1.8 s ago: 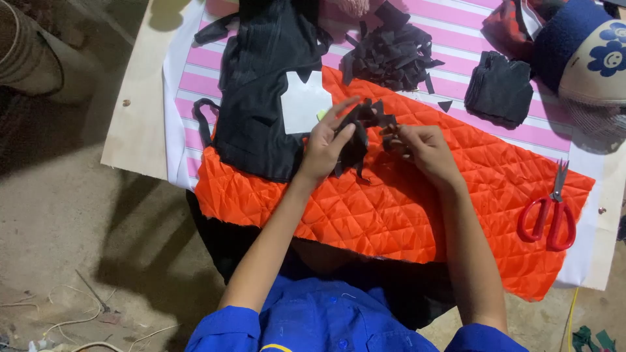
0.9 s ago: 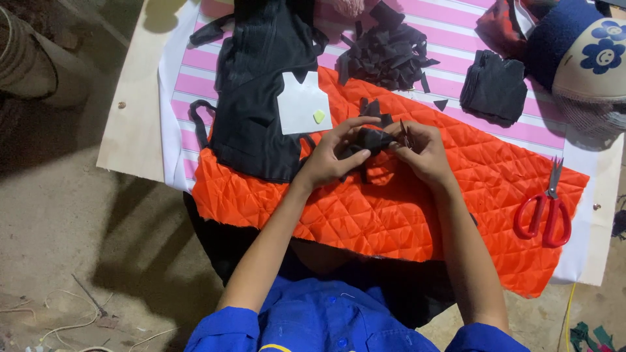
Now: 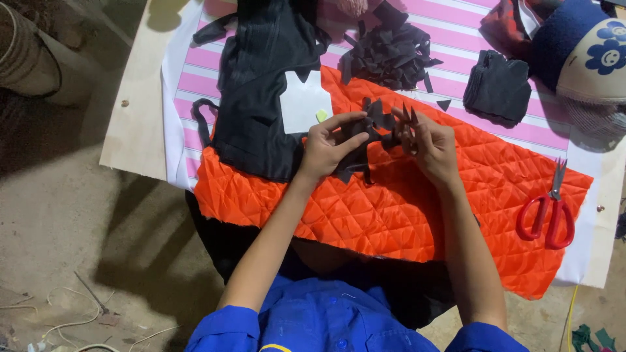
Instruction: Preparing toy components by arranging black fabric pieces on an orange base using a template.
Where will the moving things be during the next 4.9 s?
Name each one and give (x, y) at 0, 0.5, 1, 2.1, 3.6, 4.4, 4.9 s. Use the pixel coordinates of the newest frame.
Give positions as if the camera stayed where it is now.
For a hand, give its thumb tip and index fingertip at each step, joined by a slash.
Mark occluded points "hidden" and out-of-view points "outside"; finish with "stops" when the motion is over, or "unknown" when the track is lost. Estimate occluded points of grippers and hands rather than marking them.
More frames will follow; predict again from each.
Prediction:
small black thread snips: (410, 126) (384, 141) (382, 143) (383, 141) (381, 136) stops
right hand: (415, 117)/(397, 135) (387, 140)/(394, 165) (381, 144)/(390, 170) (385, 142)/(375, 150) (383, 135)/(375, 131) (379, 135)/(371, 130) (377, 135)/(368, 130)

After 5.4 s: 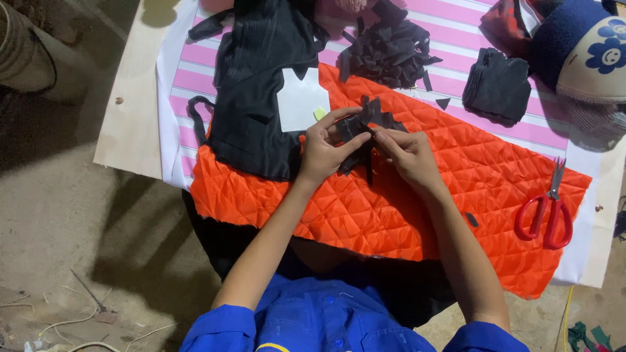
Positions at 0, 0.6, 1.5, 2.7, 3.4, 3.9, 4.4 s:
left hand: (370, 136)/(360, 105) (374, 140)/(364, 107) (373, 141)/(363, 105) (372, 143)/(363, 105) (374, 143)/(364, 105) (375, 146)/(367, 108) (357, 123)/(352, 101)

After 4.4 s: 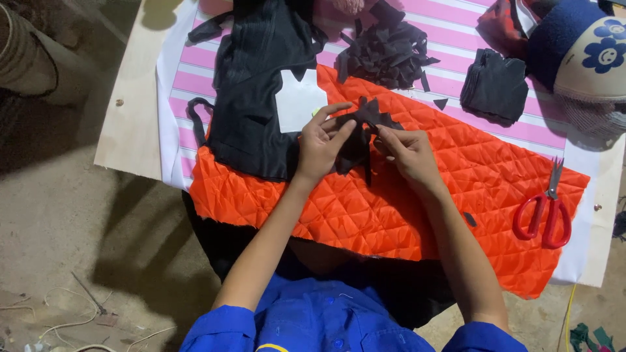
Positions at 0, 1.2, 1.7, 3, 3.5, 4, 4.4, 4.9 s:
small black thread snips: (378, 134) (394, 129) (378, 136) (375, 131) stops
left hand: (354, 123)/(350, 102) (366, 138)/(374, 132) (354, 121)/(352, 106) (368, 134)/(364, 111) (367, 134)/(362, 109) (370, 136)/(366, 110) (371, 137)/(367, 109) (365, 130)/(361, 101)
right hand: (381, 131)/(371, 136) (375, 134)/(377, 135) (384, 127)/(385, 154) (378, 130)/(387, 158) (379, 130)/(387, 159) (377, 129)/(382, 156) (378, 130)/(384, 158) (383, 126)/(389, 155)

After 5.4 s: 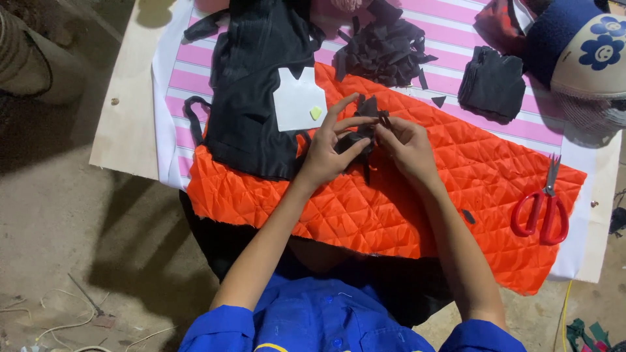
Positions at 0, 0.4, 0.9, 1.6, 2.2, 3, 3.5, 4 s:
small black fabric piece: (356, 139) (353, 142) (370, 133) (362, 135) (343, 134) stops
small black thread snips: (385, 123) (381, 131) (403, 121) (392, 118) (370, 136) stops
left hand: (366, 141)/(355, 92) (367, 145)/(350, 92) (370, 143)/(370, 120) (360, 129)/(368, 121) (351, 122)/(352, 107) (360, 134)/(361, 116) stops
right hand: (374, 126)/(372, 124) (367, 135)/(361, 131) (390, 125)/(390, 129) (381, 127)/(379, 127) (372, 131)/(391, 161) (377, 137)/(395, 166) stops

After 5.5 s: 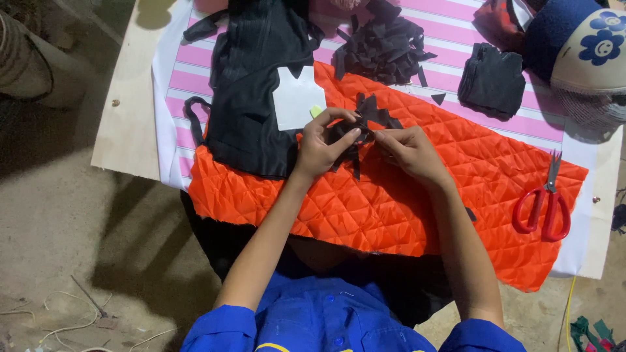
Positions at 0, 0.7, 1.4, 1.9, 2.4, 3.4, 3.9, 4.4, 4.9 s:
left hand: (359, 131)/(353, 119) (365, 139)/(365, 116) (365, 139)/(365, 116) (365, 140)/(365, 116) (367, 141)/(366, 116) (354, 129)/(358, 115) (360, 132)/(358, 113) (363, 137)/(361, 116) (365, 136)/(365, 117)

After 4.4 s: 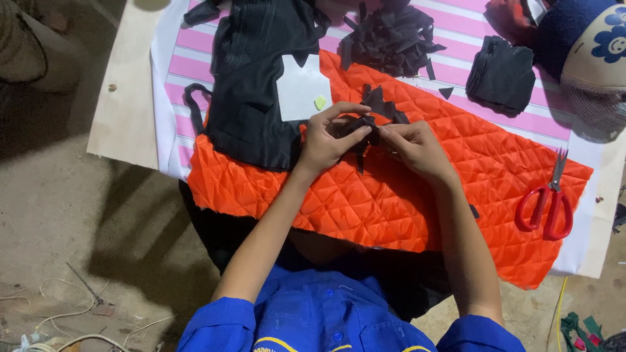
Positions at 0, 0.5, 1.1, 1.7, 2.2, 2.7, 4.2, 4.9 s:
right hand: (379, 128)/(401, 156) (381, 130)/(401, 157) (382, 131)/(400, 158) (386, 123)/(405, 152) (388, 123)/(408, 155) (389, 126)/(381, 145) (384, 128)/(377, 144) (385, 131)/(381, 150)

